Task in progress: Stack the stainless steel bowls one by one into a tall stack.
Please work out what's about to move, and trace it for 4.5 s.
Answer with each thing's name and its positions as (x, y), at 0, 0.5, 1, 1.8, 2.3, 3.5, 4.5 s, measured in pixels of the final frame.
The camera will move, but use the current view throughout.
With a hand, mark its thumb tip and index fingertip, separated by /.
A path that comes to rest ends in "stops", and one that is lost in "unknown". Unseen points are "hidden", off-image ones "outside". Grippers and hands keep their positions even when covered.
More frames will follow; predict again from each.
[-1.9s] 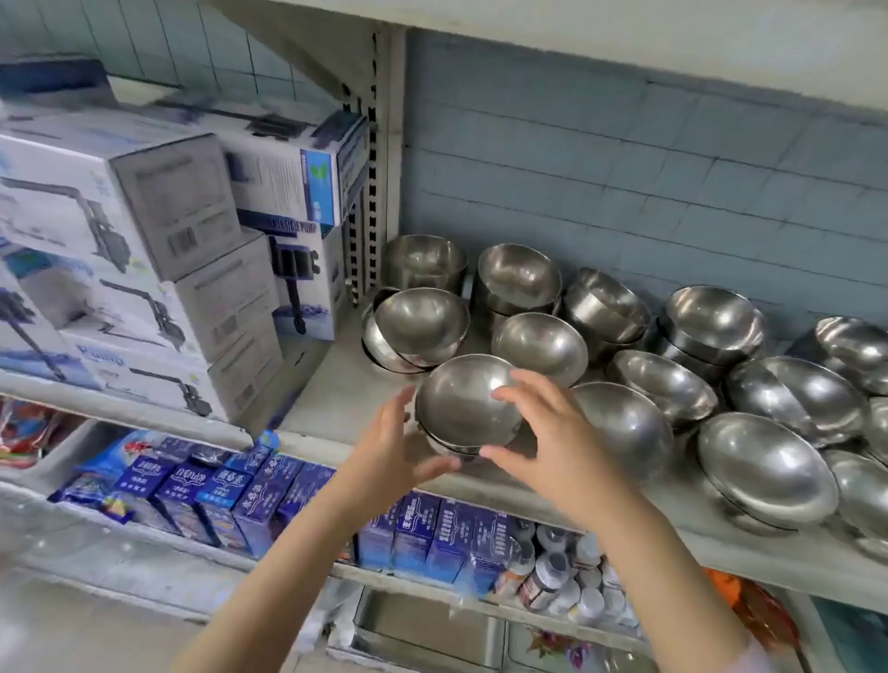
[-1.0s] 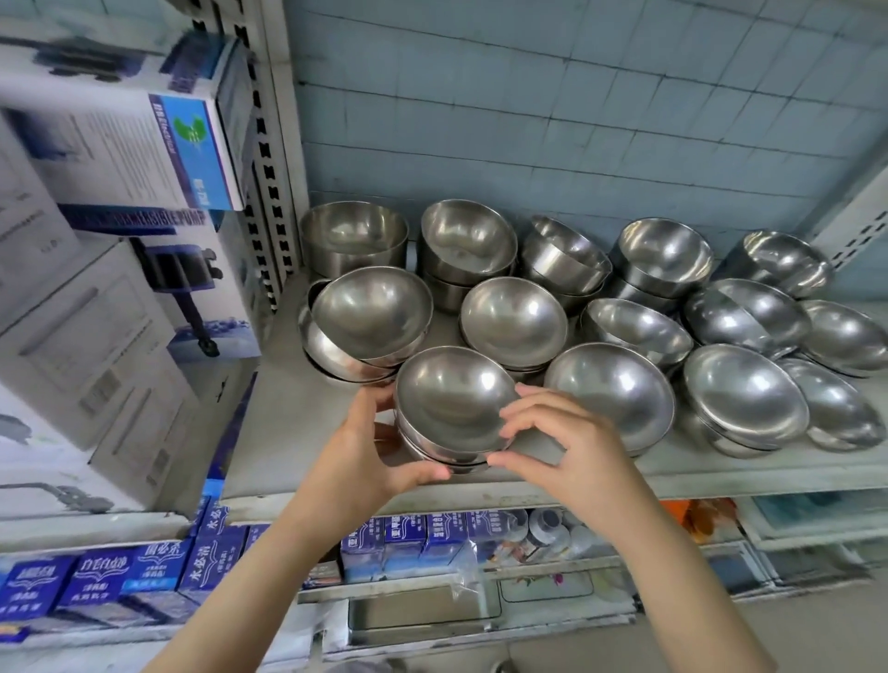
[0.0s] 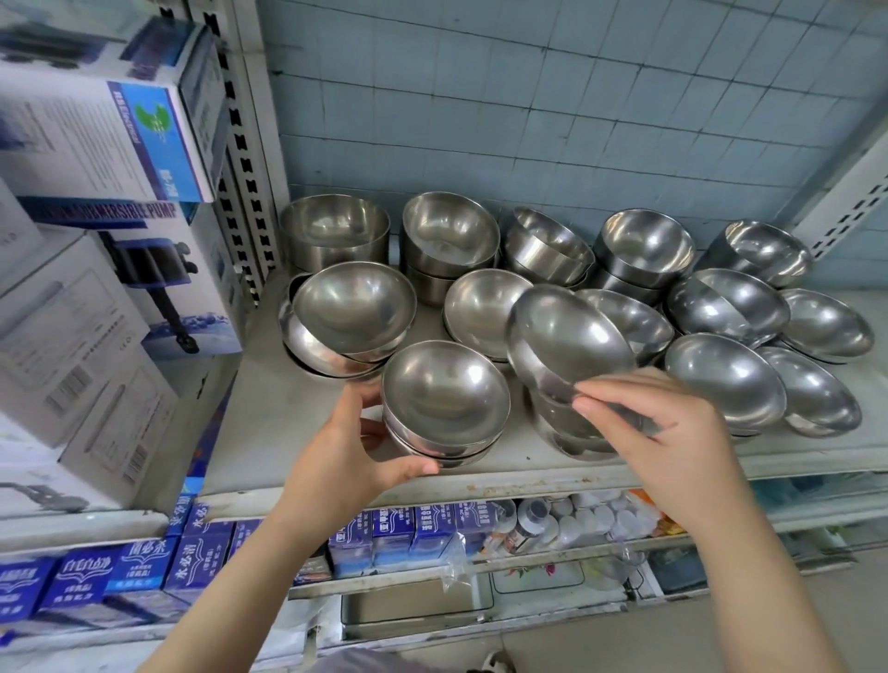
short stack of steel bowls: (445, 402) (435, 448) (444, 451) (438, 451) (447, 451) stops
shallow steel bowl: (569, 344) (454, 381) (455, 382) (435, 425) (450, 429) (454, 434) (449, 428)
shallow steel bowl: (572, 427) (572, 427) (574, 402) (448, 364) (461, 365) (458, 417) (450, 412)
shallow steel bowl: (481, 311) (481, 311) (481, 311) (481, 311) (481, 311) (465, 339) (470, 351)
left hand: (440, 476)/(395, 390) (442, 473)/(393, 390) (441, 473)/(394, 394) (442, 471)/(391, 394) (449, 472)/(393, 398) (456, 472)/(389, 408) (381, 399)/(272, 295)
right hand: (570, 405)/(568, 383) (475, 434)/(460, 425) (562, 458)/(562, 425) (475, 417)/(463, 405) (544, 362)/(531, 328) (520, 382)/(511, 373) (446, 477)/(492, 384)

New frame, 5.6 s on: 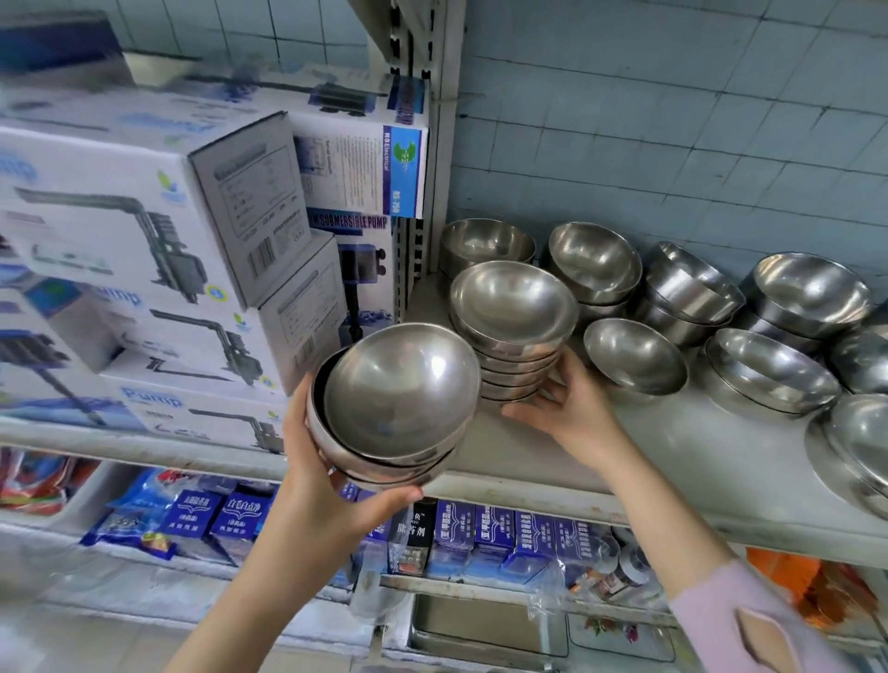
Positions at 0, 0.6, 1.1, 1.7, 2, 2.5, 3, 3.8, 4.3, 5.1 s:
short stack of steel bowls: (508, 393) (482, 381) stops
shallow steel bowl: (509, 376) (488, 366) stops
shallow steel bowl: (509, 362) (491, 352) stops
stack of three steel bowls: (395, 402) (595, 442) (666, 424) (638, 412) (634, 410) (622, 411) (624, 403) (626, 430) (641, 419) (639, 418)
shallow steel bowl: (634, 357) (634, 357) (634, 357) (634, 357) (634, 357) (639, 352) (713, 309) (648, 369) (646, 360) (631, 392)
shallow steel bowl: (770, 369) (770, 369) (770, 369) (770, 369) (770, 369) (770, 369) (770, 369) (770, 369) (772, 362) (676, 330)
left hand: (414, 509)/(336, 374) (597, 548)/(517, 386) (674, 484)/(579, 369) (667, 483)/(562, 396) (659, 477)/(568, 394) (638, 480)/(563, 394) (633, 478)/(566, 387) (660, 456)/(579, 378) (687, 442)/(581, 372) (691, 439)/(570, 375)
right hand: (505, 420)/(530, 349) (735, 439)/(652, 374) (712, 479)/(699, 397) (721, 465)/(683, 364) (698, 402)/(670, 368) (677, 410)/(665, 389) (752, 364)/(753, 357) (701, 428)/(689, 413) (763, 405)/(758, 385) (704, 383)/(693, 381)

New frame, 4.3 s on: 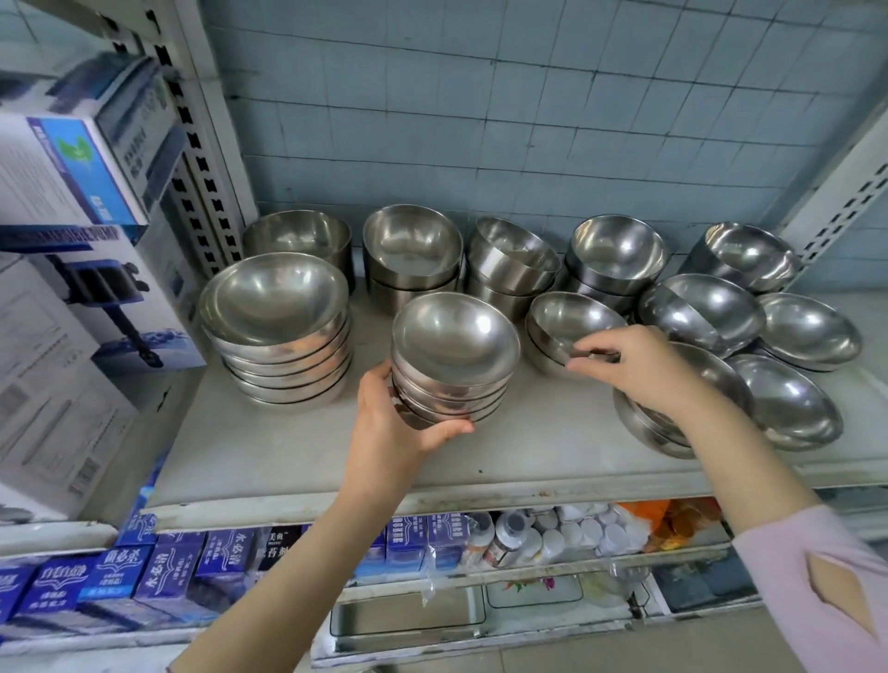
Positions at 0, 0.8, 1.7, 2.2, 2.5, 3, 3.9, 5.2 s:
stack of three steel bowls: (448, 405) (446, 404) (431, 397) stops
shallow steel bowl: (455, 343) (438, 378) stops
shallow steel bowl: (576, 326) (453, 314) (438, 318) stops
shallow steel bowl: (552, 361) (552, 361) (552, 361) (552, 361) (552, 361) (552, 361) (611, 315) (582, 358)
short stack of steel bowls: (687, 395) (687, 395) (687, 395) (701, 398) (678, 409) (592, 429) (585, 386) (582, 410)
left hand: (478, 423)/(395, 365) (476, 421)/(386, 369) (451, 455)/(406, 423) (702, 465)/(634, 378) (664, 474)/(610, 382) (592, 506)/(512, 385) (576, 436)/(526, 352) (561, 418)/(518, 349)
right hand: (566, 369)/(566, 350) (475, 365)/(470, 363) (586, 367)/(587, 309) (704, 450)/(730, 359) (690, 463)/(694, 373) (633, 355)/(612, 318) (659, 312)/(650, 296) (705, 338)/(699, 326)

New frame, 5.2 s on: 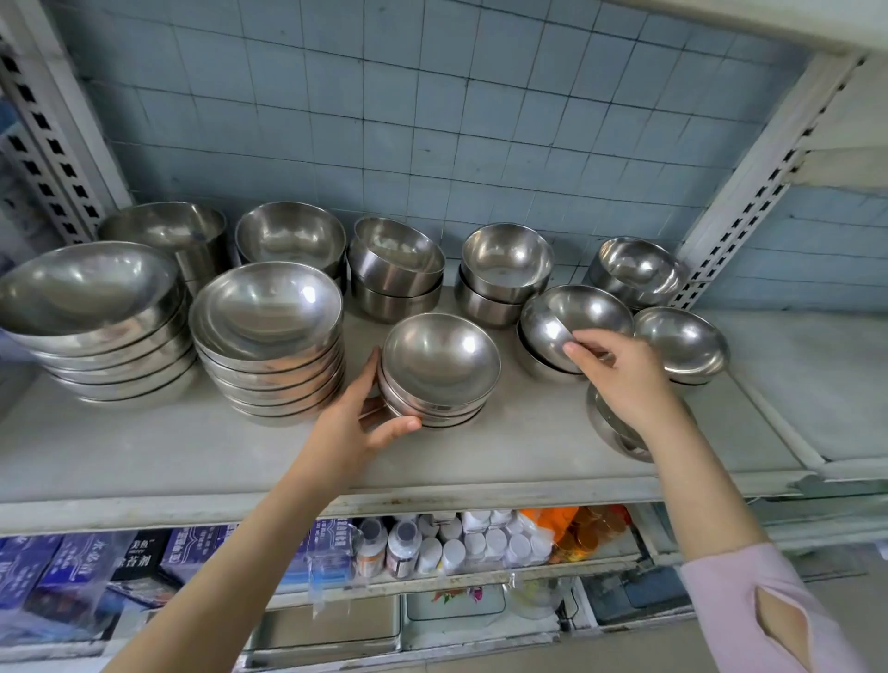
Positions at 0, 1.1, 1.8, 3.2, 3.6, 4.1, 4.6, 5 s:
shallow steel bowl: (440, 362) (429, 396) stops
shallow steel bowl: (576, 325) (433, 334) (443, 346) (424, 369) (423, 388) (434, 390) stops
shallow steel bowl: (544, 364) (544, 364) (544, 364) (473, 310) (438, 330) (447, 332) stops
shallow steel bowl: hidden hidden hidden hidden (562, 340) (562, 340) (591, 343) (713, 368)
shallow steel bowl: (617, 427) (617, 427) (617, 427) (617, 427) (617, 427) (655, 415) (684, 422) (662, 441)
left hand: (417, 423)/(386, 351) (423, 422)/(388, 353) (420, 422)/(388, 353) (420, 424)/(388, 360) (421, 424)/(376, 365) (508, 487)/(495, 424) (583, 380)/(540, 322) (670, 421)/(603, 342)
right hand: (568, 347)/(568, 335) (462, 382)/(463, 371) (474, 404)/(476, 391) (495, 359)/(481, 347) (472, 380)/(455, 358) (623, 442)/(685, 383) (680, 478)/(702, 380) (660, 495)/(682, 389)

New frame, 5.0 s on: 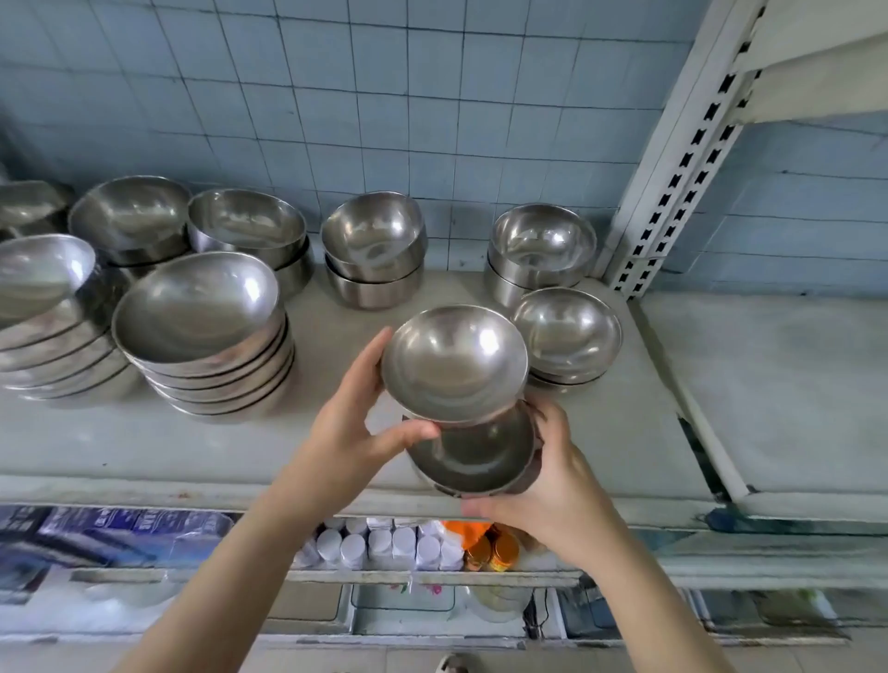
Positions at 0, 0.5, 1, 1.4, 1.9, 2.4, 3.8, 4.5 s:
shallow steel bowl: (454, 364) (441, 405) (409, 376) (397, 358) (368, 395) (385, 404) (385, 408) (310, 420)
shallow steel bowl: (472, 451) (447, 467) (414, 436) (405, 415) (379, 411) (391, 413) (399, 420) (310, 433)
shallow steel bowl: (568, 332) (568, 332) (568, 332) (558, 334) (407, 341) (411, 344) (391, 395) (314, 407)
shallow steel bowl: hidden (532, 374) (532, 374) (532, 374) (532, 374) (532, 374) (395, 332) (368, 338)
left hand: (441, 428)/(401, 328) (428, 465)/(391, 363) (406, 450)/(381, 359) (400, 424)/(370, 338) (401, 423)/(372, 346) (402, 420)/(371, 344) (399, 425)/(366, 346) (293, 487)/(306, 430)
right hand: (460, 517)/(518, 388) (437, 486)/(475, 382) (535, 400)/(609, 344) (530, 375)/(603, 313) (396, 401)/(454, 298) (403, 404)/(481, 286) (396, 400)/(458, 283) (420, 379)/(482, 282)

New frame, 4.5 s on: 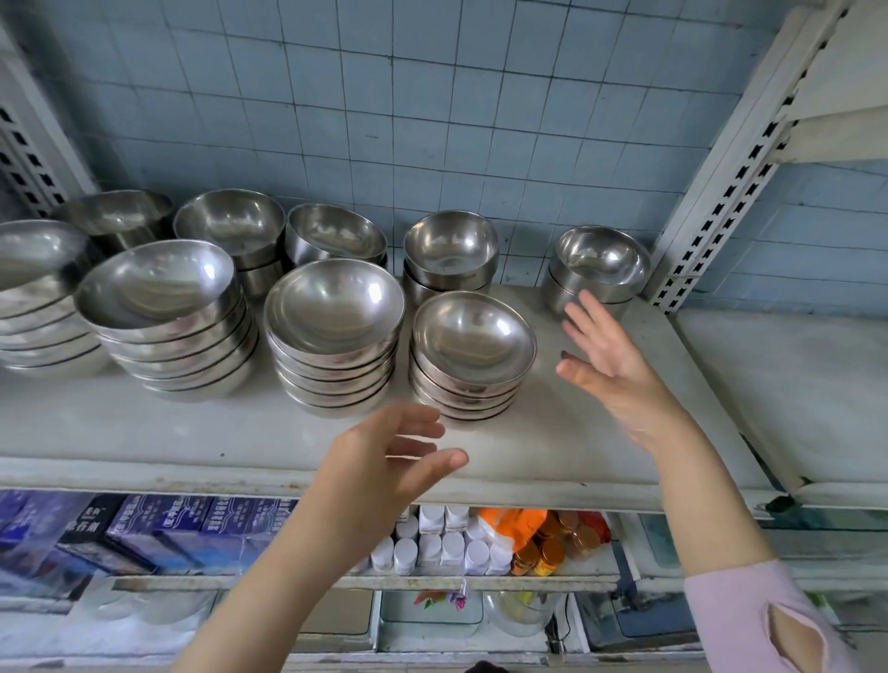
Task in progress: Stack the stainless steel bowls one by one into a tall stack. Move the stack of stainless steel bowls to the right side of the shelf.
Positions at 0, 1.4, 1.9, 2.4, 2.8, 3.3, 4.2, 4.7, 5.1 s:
pair of deep steel bowls: (597, 271) (612, 294) (676, 335) (701, 338) (692, 340) (690, 370) (683, 387) (669, 391) (680, 388)
deep steel bowl: (451, 248) (457, 241) (559, 272) (592, 304) (584, 298) (761, 273) (698, 318) stops
deep steel bowl: (433, 290) (474, 296) (563, 319) (626, 357) (652, 355) (652, 355) (652, 355) (571, 324) (680, 222)
left hand: (465, 462)/(446, 418) (489, 296)/(471, 277) (557, 322)/(552, 298) (587, 356)/(585, 343) (603, 339)/(598, 337) (755, 315)/(760, 313) (707, 336)/(722, 266) (589, 356)/(575, 366) (675, 253)/(646, 269)
right hand: (549, 372)/(573, 293) (605, 338)/(631, 284) (671, 384)/(702, 319) (717, 385)/(751, 298) (696, 388)/(719, 312) (682, 408)/(721, 324) (688, 401)/(707, 332) (687, 408)/(696, 348) (703, 407)/(697, 341)

